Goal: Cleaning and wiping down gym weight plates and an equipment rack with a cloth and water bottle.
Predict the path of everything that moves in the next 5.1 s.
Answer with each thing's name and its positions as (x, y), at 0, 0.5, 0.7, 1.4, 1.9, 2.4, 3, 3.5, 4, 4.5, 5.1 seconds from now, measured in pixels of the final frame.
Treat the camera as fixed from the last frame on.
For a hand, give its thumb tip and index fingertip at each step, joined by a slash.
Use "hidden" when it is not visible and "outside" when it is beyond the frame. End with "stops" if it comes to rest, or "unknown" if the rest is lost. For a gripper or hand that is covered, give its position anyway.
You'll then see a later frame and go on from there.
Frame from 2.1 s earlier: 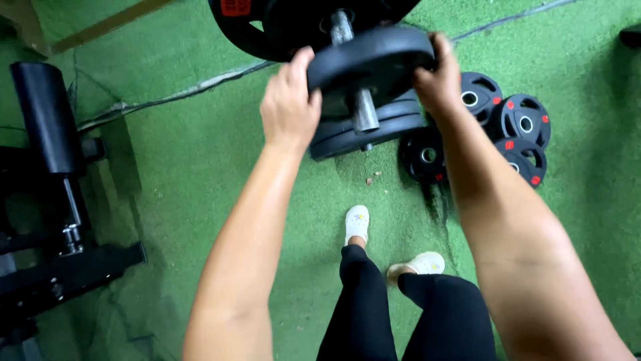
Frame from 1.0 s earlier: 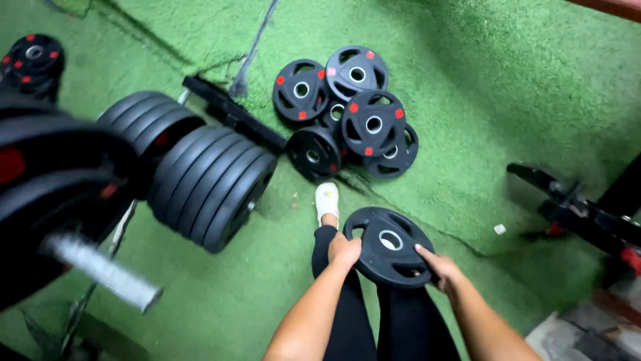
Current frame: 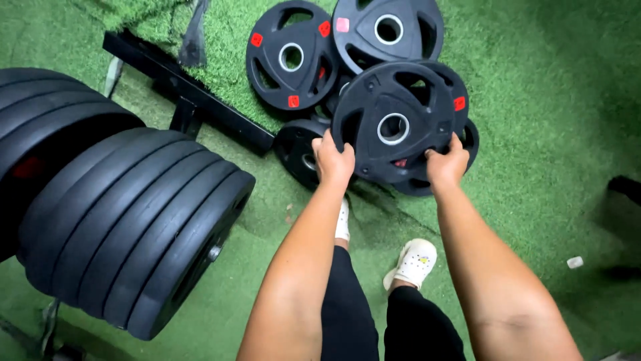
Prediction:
black tri-grip weight plate: (394, 125) (425, 73) stops
black tri-grip weight plate with red labels: (16, 303) (16, 303) (16, 303) outside outside outside outside (585, 219) (538, 117) (548, 71) (548, 71)
left hand: (348, 144)/(333, 128) (354, 184)/(319, 161) (350, 234)/(315, 214) outside outside outside outside outside/(587, 199) (564, 105)/(553, 80) (610, 146)/(569, 105) (578, 286)/(372, 290)
right hand: (430, 150)/(450, 130) (436, 147)/(440, 118) (419, 146)/(416, 113) outside outside outside (516, 354)/(507, 331) (572, 252)/(551, 244) (507, 161)/(498, 157) (529, 154)/(518, 147) (423, 106)/(381, 75)

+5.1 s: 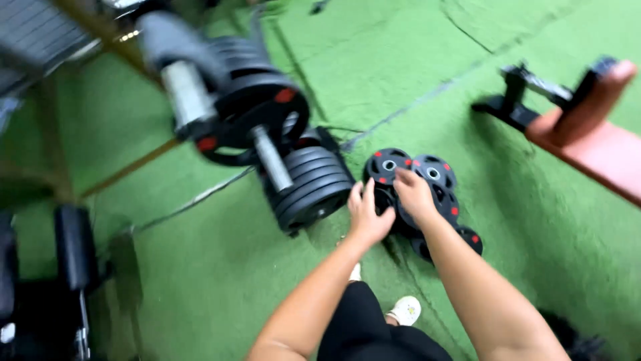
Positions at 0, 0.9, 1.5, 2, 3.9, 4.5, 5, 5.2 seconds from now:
dark gray cloth: (180, 48) outside (169, 49) outside (77, 44) (110, 84) (110, 43) (112, 74)
clear water bottle with blue label: hidden outside outside hidden outside outside (36, 75) (65, 75)
left hand: (393, 212)/(371, 181) (121, 38)/(109, 17) (113, 56)/(100, 33) outside outside outside (61, 98)/(46, 85) (79, 102)/(64, 81)
right hand: (398, 182)/(397, 171) outside (114, 31)/(143, 28) outside (43, 82)/(31, 50) (67, 118)/(59, 84) (83, 81)/(80, 55) (68, 105)/(52, 82)

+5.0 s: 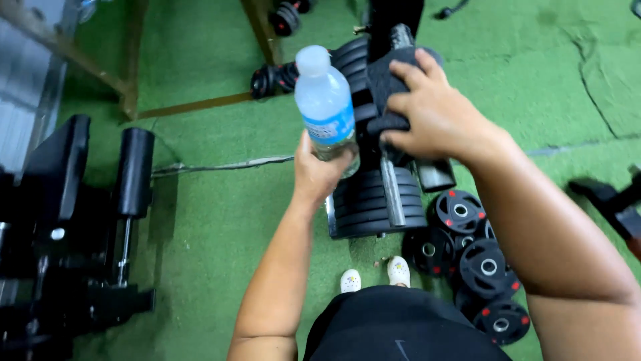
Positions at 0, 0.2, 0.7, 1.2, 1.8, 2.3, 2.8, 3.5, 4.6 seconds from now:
dark gray cloth: (399, 95) (411, 138) (405, 42) (425, 60) (461, 195) (425, 200) (455, 211) (486, 253) (465, 207)
clear water bottle with blue label: (327, 115) (355, 123) (365, 135) (366, 159) (360, 203) (377, 246) (390, 235) (403, 221) (430, 215)
left hand: (354, 149)/(334, 128) (376, 160)/(358, 131) (384, 177)/(370, 143) (382, 196)/(368, 162) (378, 227)/(359, 190) (388, 265)/(379, 233) (394, 256)/(390, 228) (408, 242)/(408, 210) (441, 238)/(427, 204)
right hand: (390, 142)/(393, 114) (414, 186)/(404, 159) (404, 76)/(407, 36) (433, 69)/(410, 69) (470, 209)/(457, 198) (426, 226)/(429, 191) (450, 244)/(452, 209) (498, 253)/(491, 233) (478, 188)/(462, 181)

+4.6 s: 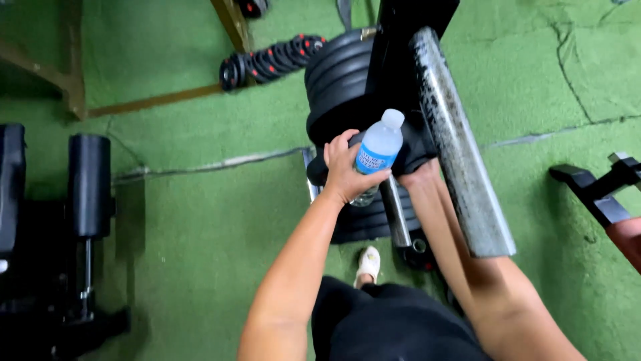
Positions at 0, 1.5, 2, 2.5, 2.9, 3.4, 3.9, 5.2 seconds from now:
dark gray cloth: (413, 145) (366, 145) (462, 122) (459, 147) (423, 183) (492, 203) (428, 281) (515, 253)
clear water bottle with blue label: (377, 155) (329, 168) (345, 171) (359, 173) (369, 183) (383, 201) (403, 219) (392, 251)
left hand: (388, 176)/(372, 144) (342, 174)/(331, 152) (356, 177)/(349, 155) (368, 185)/(365, 163) (379, 197)/(377, 171) (391, 216)/(393, 189) (402, 240)/(411, 205) (390, 265)/(404, 247)
right hand: (423, 124)/(407, 119) (361, 177)/(356, 161) (457, 126)/(470, 111) (461, 155)/(478, 129) (407, 206)/(407, 178) (478, 213)/(500, 192) (427, 302)/(441, 283) (486, 255)/(511, 248)

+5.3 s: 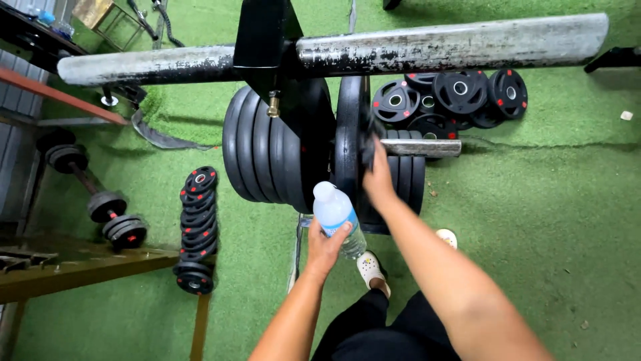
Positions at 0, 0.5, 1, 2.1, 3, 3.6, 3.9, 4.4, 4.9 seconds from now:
dark gray cloth: (372, 143) (354, 147) (346, 206) (341, 177) (420, 230) (439, 236) (453, 250) (453, 268) (413, 264)
clear water bottle with blue label: (338, 219) (327, 221) (304, 233) (320, 241) (353, 273) (408, 282) (414, 285) (412, 294) (368, 298)
left hand: (349, 223)/(339, 205) (336, 227)/(329, 210) (313, 239)/(299, 209) (331, 249)/(316, 222) (355, 277)/(356, 245) (405, 288)/(404, 255) (410, 291)/(409, 255) (395, 297)/(418, 266) (356, 297)/(375, 269)
right hand: (371, 159)/(369, 136) (352, 176)/(356, 148) (362, 229)/(340, 221) (345, 200)/(337, 182) (438, 219)/(411, 211) (453, 236)/(485, 176) (479, 245)/(479, 233) (442, 235)/(425, 224) (420, 243)/(399, 245)

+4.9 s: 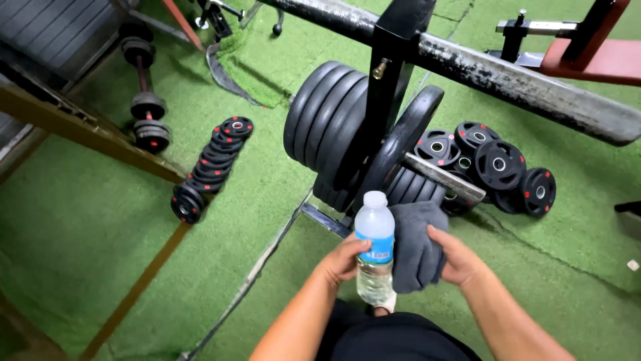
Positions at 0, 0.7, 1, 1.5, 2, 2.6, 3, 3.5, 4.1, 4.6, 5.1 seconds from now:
dark gray cloth: (418, 244) (389, 186) (373, 178) (368, 176) (365, 121) (357, 124) (397, 90) (374, 155) (367, 160) (387, 113) (395, 96)
clear water bottle with blue label: (375, 249) (315, 173) (310, 163) (306, 165) (308, 189) (311, 180) (316, 170) (333, 162) (336, 162) (351, 163) (351, 161)
left hand: (368, 241)/(388, 230) (319, 195)/(315, 167) (310, 182)/(310, 159) (308, 184)/(306, 159) (314, 202)/(314, 182) (320, 190)/(316, 162) (325, 180)/(318, 151) (344, 171)/(336, 147) (348, 174)/(334, 141) (363, 177)/(353, 148) (362, 178)/(349, 149)
right hand: (433, 226)/(410, 224) (393, 185)/(386, 178) (376, 179)/(365, 164) (369, 180)/(360, 170) (373, 151)/(365, 122) (364, 145)/(355, 131) (393, 111)/(406, 85) (373, 170)/(382, 152) (370, 177)/(370, 156) (387, 132)/(388, 103) (394, 115)/(390, 92)

